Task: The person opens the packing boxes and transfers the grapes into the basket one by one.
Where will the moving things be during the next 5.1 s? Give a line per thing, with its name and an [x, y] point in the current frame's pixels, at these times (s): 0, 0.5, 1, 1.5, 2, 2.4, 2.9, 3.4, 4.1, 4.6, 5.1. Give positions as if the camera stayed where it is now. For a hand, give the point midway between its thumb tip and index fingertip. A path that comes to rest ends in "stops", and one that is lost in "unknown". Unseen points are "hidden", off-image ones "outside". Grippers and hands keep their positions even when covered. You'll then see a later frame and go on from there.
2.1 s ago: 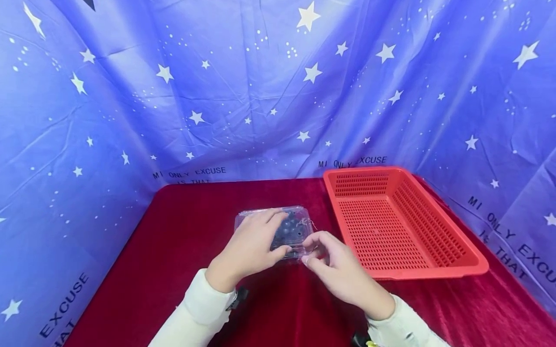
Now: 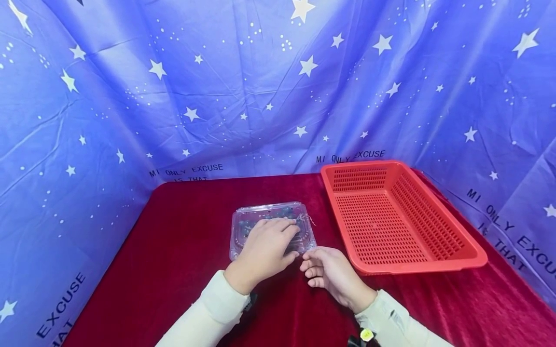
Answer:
left hand: [306, 241] [314, 249] [313, 250] [312, 250] [313, 250] [313, 249] [312, 247] [311, 248] [284, 251] [268, 253] [255, 255]
right hand: [313, 257] [314, 254] [313, 254] [313, 254] [313, 254] [313, 254] [313, 255] [311, 256] [302, 265] [283, 273] [262, 270]

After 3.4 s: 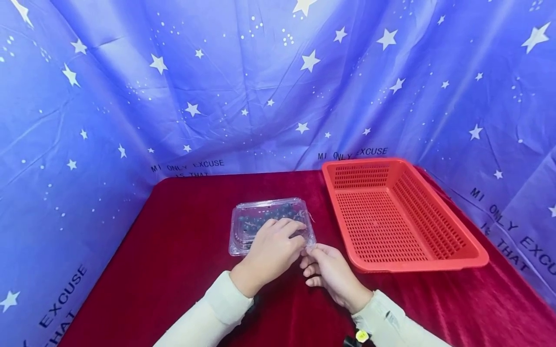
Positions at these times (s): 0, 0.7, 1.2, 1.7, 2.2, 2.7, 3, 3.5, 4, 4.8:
left hand: [310, 245] [283, 248] [267, 249] [254, 251] [243, 253] [243, 254] [244, 253] [243, 253] [243, 253] [241, 241]
right hand: [310, 253] [301, 261] [282, 269] [261, 266] [247, 265] stops

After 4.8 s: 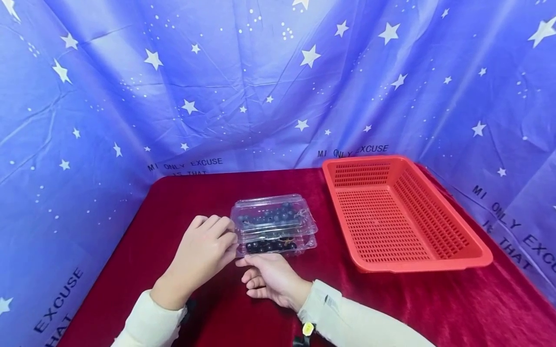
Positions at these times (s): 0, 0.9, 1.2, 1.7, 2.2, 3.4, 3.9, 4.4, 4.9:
clear plastic clamshell box: [274, 226] [271, 223] [270, 222] [270, 218] stops
left hand: [240, 241] [237, 219] [235, 209] [236, 190] [233, 182] stops
right hand: [247, 261] [250, 243] [259, 225] [279, 212] [294, 224] [302, 241] [303, 244] [304, 243] [303, 238]

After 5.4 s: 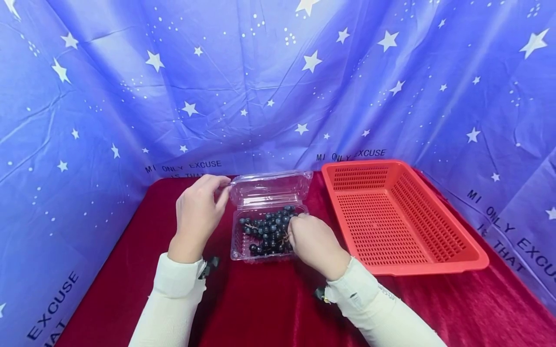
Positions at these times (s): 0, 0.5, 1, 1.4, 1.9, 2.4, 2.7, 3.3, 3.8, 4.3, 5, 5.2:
small bunch of dark grapes: [272, 248] [279, 245] [291, 241] [296, 236] [302, 231] [308, 220] [320, 213] [345, 203] [361, 199] [368, 206] [369, 217] [370, 220]
right hand: [302, 235] [301, 227] [306, 221] [309, 216] [314, 210] [326, 202] [339, 194] [365, 185] [383, 179] [386, 188] [385, 203] [385, 206]

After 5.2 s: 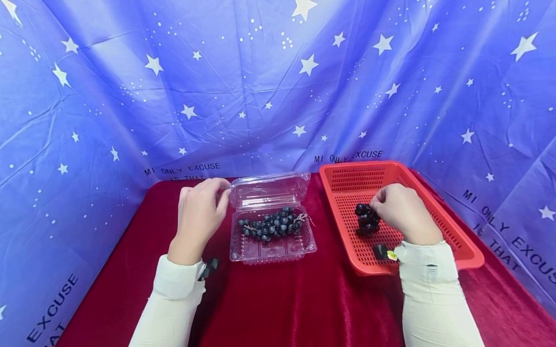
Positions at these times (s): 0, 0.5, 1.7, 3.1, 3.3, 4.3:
small bunch of dark grapes: [367, 220] [370, 221] [378, 243] stops
right hand: [382, 207] [393, 210] [353, 205] [309, 225] [308, 226] [308, 231]

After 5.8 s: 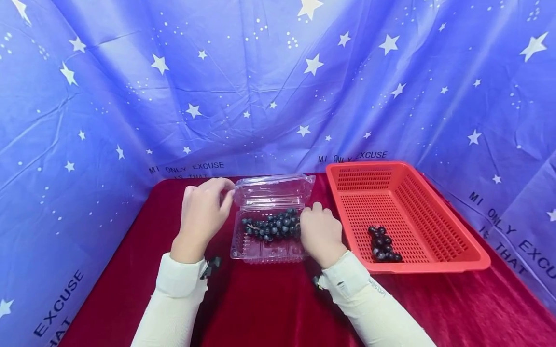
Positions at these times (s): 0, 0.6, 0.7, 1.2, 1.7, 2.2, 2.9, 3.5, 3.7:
large bunch of dark grapes: [275, 227] [275, 227] [275, 227] [274, 227] [276, 229] [276, 228] [284, 227] [288, 223] [288, 223]
right hand: [316, 223] [314, 225] [314, 225] [313, 220] [308, 217] [303, 216] [305, 210] [305, 206] [305, 205]

